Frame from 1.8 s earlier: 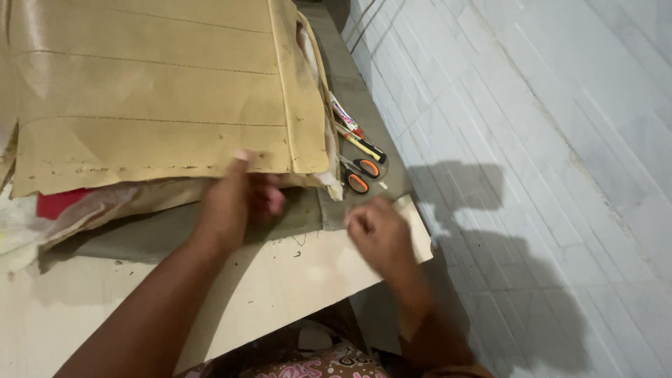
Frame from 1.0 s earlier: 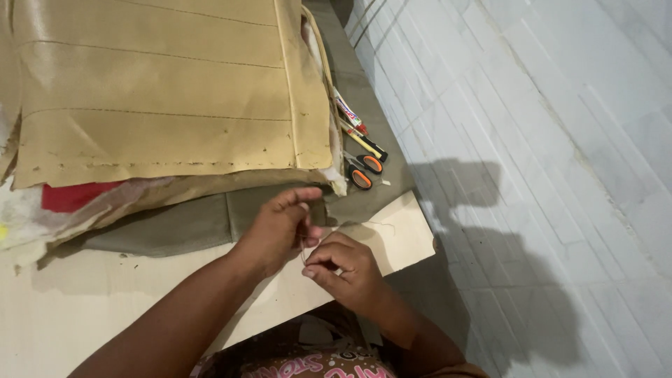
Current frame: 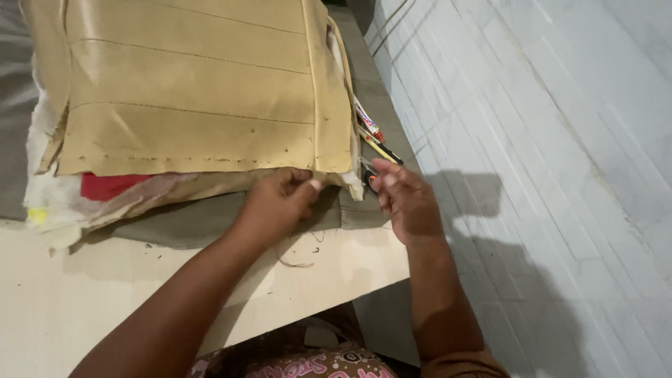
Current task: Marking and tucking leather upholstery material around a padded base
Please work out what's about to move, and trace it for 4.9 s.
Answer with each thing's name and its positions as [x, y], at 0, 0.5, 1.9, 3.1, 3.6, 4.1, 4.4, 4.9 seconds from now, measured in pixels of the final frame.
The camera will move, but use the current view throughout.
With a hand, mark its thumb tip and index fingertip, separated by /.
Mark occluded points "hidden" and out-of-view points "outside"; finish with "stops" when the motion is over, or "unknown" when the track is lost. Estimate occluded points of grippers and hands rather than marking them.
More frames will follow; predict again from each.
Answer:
sewing needle with brown thread: [366, 165] [330, 175] [327, 161] [329, 166] [320, 170] [316, 170] [308, 169] [284, 162]
left hand: [317, 190]/[313, 183] [286, 169]/[290, 173] [301, 165]/[306, 177] [297, 168]/[306, 184] [298, 168]/[307, 185] [288, 167]/[302, 177] [291, 166]/[301, 177] [296, 170]/[299, 181]
right hand: [390, 177]/[382, 161] [351, 179]/[337, 177] [356, 159]/[338, 161] [356, 164]/[340, 170] [343, 169]/[330, 172] [333, 167]/[328, 165] [318, 164]/[320, 157] [289, 162]/[292, 156]

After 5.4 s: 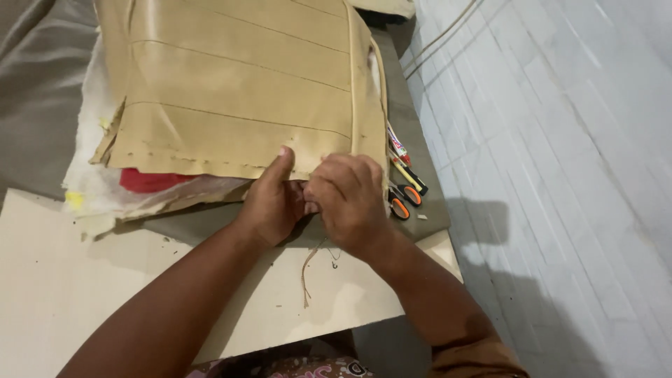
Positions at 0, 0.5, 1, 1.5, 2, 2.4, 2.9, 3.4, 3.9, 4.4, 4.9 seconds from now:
sewing needle with brown thread: [306, 187] [314, 269] [326, 222] [324, 191] [326, 203] [327, 231] [361, 173] [339, 185] [330, 184] [325, 181] [305, 172]
left hand: [288, 147]/[321, 175] [290, 143]/[313, 153] [294, 147]/[333, 171] [313, 207]/[311, 213] [321, 171]/[323, 197] [316, 169]/[328, 199] [310, 170]/[318, 186] [307, 181]/[313, 193] [307, 181]/[313, 192] [304, 179]/[313, 191] [311, 180]/[320, 191]
right hand: [308, 192]/[310, 193] [316, 265]/[311, 256] [322, 200]/[327, 204] [321, 211]/[323, 205] [319, 238]/[327, 247] [347, 240]/[332, 230] [373, 183]/[361, 161] [365, 184]/[357, 185] [351, 184]/[343, 187] [343, 182]/[337, 178] [305, 183]/[309, 167]

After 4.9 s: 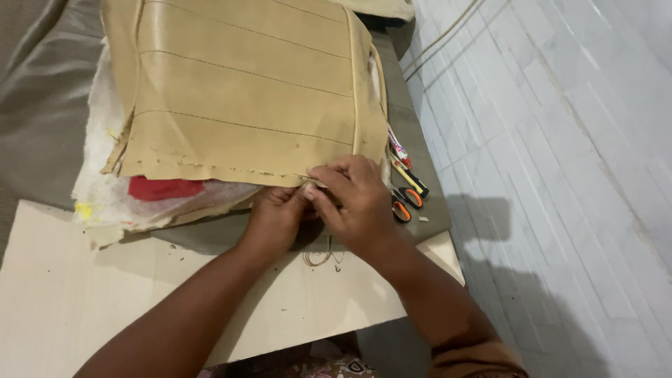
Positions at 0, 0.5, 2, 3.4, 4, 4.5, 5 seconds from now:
sewing needle with brown thread: [309, 178] [289, 316] [319, 245] [321, 183] [315, 182] [305, 179] [274, 166]
left hand: [314, 186]/[322, 196] [309, 185]/[325, 190] [317, 218]/[318, 218] [292, 179]/[303, 191] [289, 178]/[300, 188] [294, 179]/[299, 188] [286, 184]/[297, 193]
right hand: [309, 189]/[313, 174] [295, 323]/[287, 329] [342, 238]/[318, 239] [334, 189]/[326, 182] [328, 184]/[322, 181] [325, 181]/[321, 177] [277, 166]/[285, 165]

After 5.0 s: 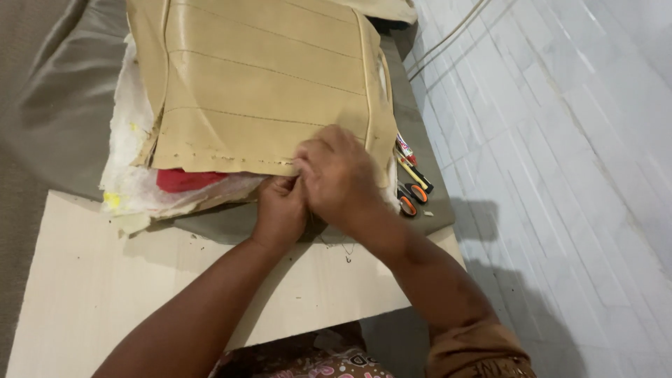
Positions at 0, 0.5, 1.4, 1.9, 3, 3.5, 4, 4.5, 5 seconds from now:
sewing needle with brown thread: [293, 162] [313, 275] [328, 269] [326, 180] [311, 171] [310, 172] [307, 173] [296, 163] [294, 169]
left hand: [298, 181]/[308, 189] [299, 168]/[305, 171] [304, 169]/[307, 171] [304, 180]/[309, 188] [288, 174]/[295, 183] [281, 168]/[289, 177] [287, 172]/[289, 187] [290, 171]/[295, 193] [287, 178]/[297, 194]
right hand: [297, 162]/[303, 161] [315, 283]/[319, 281] [342, 266]/[345, 266] [345, 185]/[336, 182] [330, 172]/[319, 166] [328, 170]/[320, 171] [327, 170]/[318, 171] [304, 166]/[304, 162] [236, 225]/[218, 219]

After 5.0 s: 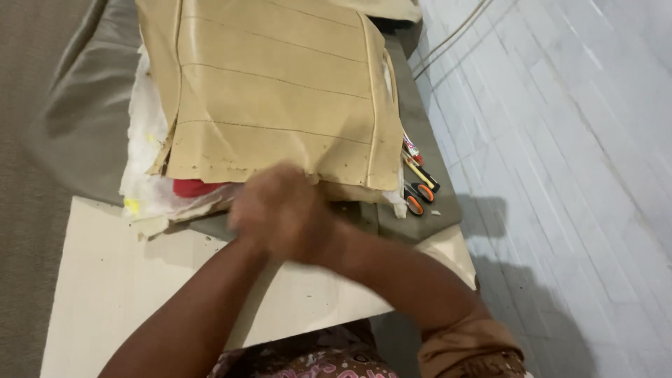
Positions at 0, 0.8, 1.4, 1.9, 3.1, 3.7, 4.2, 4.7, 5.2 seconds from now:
sewing needle with brown thread: [301, 170] [297, 180] [297, 272] [305, 174] [287, 169] [255, 162] [270, 265] [265, 175] [293, 226]
left hand: [294, 178]/[305, 193] [285, 165]/[298, 178] [281, 167]/[290, 174] [274, 175]/[277, 178] [255, 166]/[273, 190] [259, 166]/[277, 187] [255, 165]/[280, 178] [235, 153]/[258, 153] [211, 153]/[259, 159]
right hand: [247, 224]/[230, 219] [294, 179]/[311, 179] [307, 288]/[304, 281] [317, 174]/[312, 176] [306, 168]/[295, 168] [266, 168]/[266, 154] [278, 281]/[269, 297] [272, 181]/[286, 178] [301, 238]/[315, 235]

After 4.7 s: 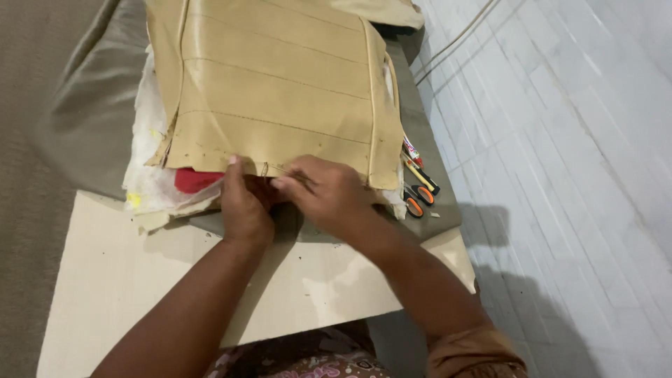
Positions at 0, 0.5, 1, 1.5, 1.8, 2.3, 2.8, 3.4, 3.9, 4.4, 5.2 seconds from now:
sewing needle with brown thread: [269, 176] [295, 228] [346, 186] [361, 185] [350, 184] [339, 184] [336, 184] hidden hidden [334, 193] [355, 334]
left hand: [240, 155]/[262, 156] [216, 155]/[262, 161] [322, 181]/[325, 187] [330, 183]/[332, 195] [326, 185]/[331, 195] [325, 182]/[330, 193] [328, 185]/[333, 196] [324, 197]/[325, 207] [329, 186]/[333, 195] [318, 180]/[323, 195] [318, 177]/[328, 192]
right hand: [275, 183]/[289, 179] [303, 240]/[317, 238] [369, 183]/[349, 177] [380, 181]/[369, 186] [364, 181]/[355, 183] [354, 181]/[346, 178] [348, 178]/[344, 175] [314, 204]/[314, 200] [322, 219]/[311, 215] [329, 201]/[331, 193] [364, 334]/[359, 315]

